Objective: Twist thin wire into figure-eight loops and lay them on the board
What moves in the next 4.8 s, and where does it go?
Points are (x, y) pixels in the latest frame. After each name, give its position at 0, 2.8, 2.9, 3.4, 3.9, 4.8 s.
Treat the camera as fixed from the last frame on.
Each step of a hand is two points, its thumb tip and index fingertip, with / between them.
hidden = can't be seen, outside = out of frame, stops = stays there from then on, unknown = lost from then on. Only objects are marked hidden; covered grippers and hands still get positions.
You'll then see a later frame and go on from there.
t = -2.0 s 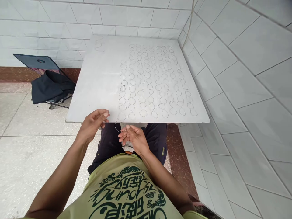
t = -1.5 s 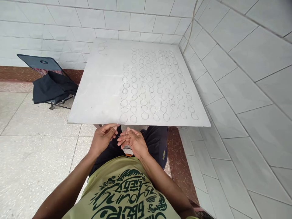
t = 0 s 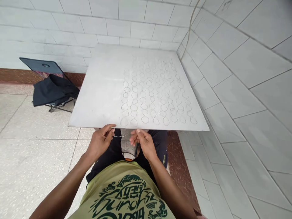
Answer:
thin bent wire: (120, 135) (98, 56) (99, 57) (103, 61) stops
thin bent wire: (127, 74) (127, 74) (127, 74) (115, 73) (102, 108) (114, 129)
left hand: (114, 132)/(116, 128) (99, 58)/(100, 56) (105, 63)/(109, 59) (107, 79)/(117, 75) (105, 122)/(104, 107) (107, 129)/(115, 123)

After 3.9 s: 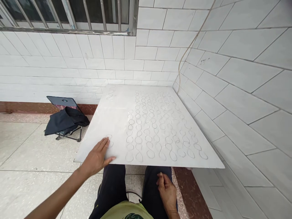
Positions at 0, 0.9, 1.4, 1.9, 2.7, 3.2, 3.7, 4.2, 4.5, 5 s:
thin bent wire: (109, 140) (120, 166) (132, 172) (133, 171) (131, 175) (130, 171) stops
left hand: (112, 156)/(112, 139) (115, 167)/(122, 159) (129, 175)/(134, 178) (130, 169)/(133, 170) (136, 181)/(137, 180) (134, 177)/(133, 176) (135, 178)/(134, 177) (132, 175)/(130, 173) stops
right hand: (161, 174)/(157, 176) (149, 178)/(144, 181) (145, 173)/(140, 177) (138, 178)/(135, 185) (136, 177)/(137, 182) (139, 173)/(137, 182) (140, 171)/(137, 179) (139, 174)/(138, 176) (141, 175)/(141, 177) (142, 175)/(142, 177)

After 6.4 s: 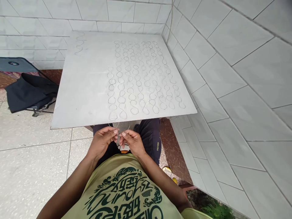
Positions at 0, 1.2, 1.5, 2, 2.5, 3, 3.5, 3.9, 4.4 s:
left hand: (118, 132)/(118, 131) (110, 124)/(114, 125) (111, 123)/(114, 124) (106, 122)/(114, 124) (105, 126)/(112, 123) (107, 121)/(113, 121) (114, 121)/(117, 124) (116, 122)/(117, 125) (119, 114)/(121, 118)
right hand: (123, 133)/(120, 137) (122, 134)/(120, 139) (124, 135)/(122, 139) (124, 134)/(122, 139) (124, 134)/(122, 138) (126, 133)/(123, 138) (124, 134)/(122, 140) (122, 136)/(122, 144) (122, 134)/(121, 140)

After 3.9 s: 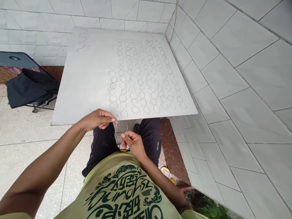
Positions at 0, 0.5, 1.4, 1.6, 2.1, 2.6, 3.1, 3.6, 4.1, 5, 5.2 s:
thin bent wire: (119, 131) (120, 130) (122, 131) (123, 131) (121, 132) (121, 131) (126, 128) (120, 129) (117, 130) (115, 131) (115, 132)
left hand: (117, 120)/(118, 123) (121, 112)/(122, 116) (116, 110)/(118, 117) (113, 120)/(114, 119) (110, 118)/(113, 116) (108, 116)/(112, 111) (116, 123)/(116, 122) (118, 124)/(118, 122) (115, 130)/(117, 128) (110, 128)/(113, 126) (111, 131)/(116, 129)
right hand: (122, 135)/(123, 142) (123, 133)/(121, 138) (127, 133)/(124, 137) (128, 132)/(125, 137) (125, 134)/(122, 138) (124, 133)/(121, 138) (128, 128)/(125, 133) (120, 132)/(119, 138) (122, 131)/(124, 135) (124, 128)/(120, 136) (119, 129)/(119, 137)

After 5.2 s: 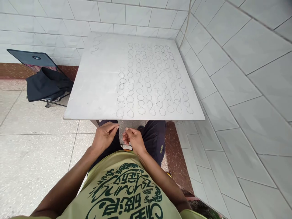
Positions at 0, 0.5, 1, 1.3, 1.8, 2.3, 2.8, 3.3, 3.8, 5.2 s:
thin bent wire: (121, 129) (121, 129) (106, 103) (96, 78) (93, 60) (93, 56) (94, 59) stops
thin bent wire: (121, 73) (121, 73) (121, 73) (121, 73) (121, 73) (121, 73) (121, 73) (113, 75) (101, 100) (113, 124)
left hand: (118, 128)/(122, 126) (117, 125)/(120, 123) (105, 109)/(107, 108) (95, 81)/(98, 82) (91, 61)/(93, 64) (91, 57)/(93, 59) (99, 71)/(101, 67) (110, 81)/(114, 77) (104, 116)/(101, 104) (112, 129)/(114, 129)
right hand: (125, 127)/(124, 135) (133, 125)/(127, 133) (137, 130)/(132, 137) (140, 133)/(136, 139) (137, 131)/(134, 138) (134, 130)/(133, 138) (133, 131)/(131, 139) (132, 134)/(131, 140) (129, 138)/(129, 144) (115, 125)/(116, 131)

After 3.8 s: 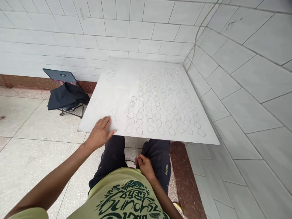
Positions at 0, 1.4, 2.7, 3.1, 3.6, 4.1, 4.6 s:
thin bent wire: (114, 115) (123, 140) (128, 141) (129, 142) (128, 143) (129, 143) (134, 146)
left hand: (115, 131)/(114, 119) (122, 145)/(124, 145) (123, 142)/(124, 142) (125, 144)/(126, 143) (125, 145)/(126, 143) (128, 146)/(129, 145) (133, 152)/(134, 151)
right hand: (137, 155)/(136, 162) (125, 141)/(125, 148) (136, 138)/(134, 143) (139, 140)/(137, 144) (137, 143)/(133, 145) (133, 144)/(131, 149) (138, 141)/(134, 148)

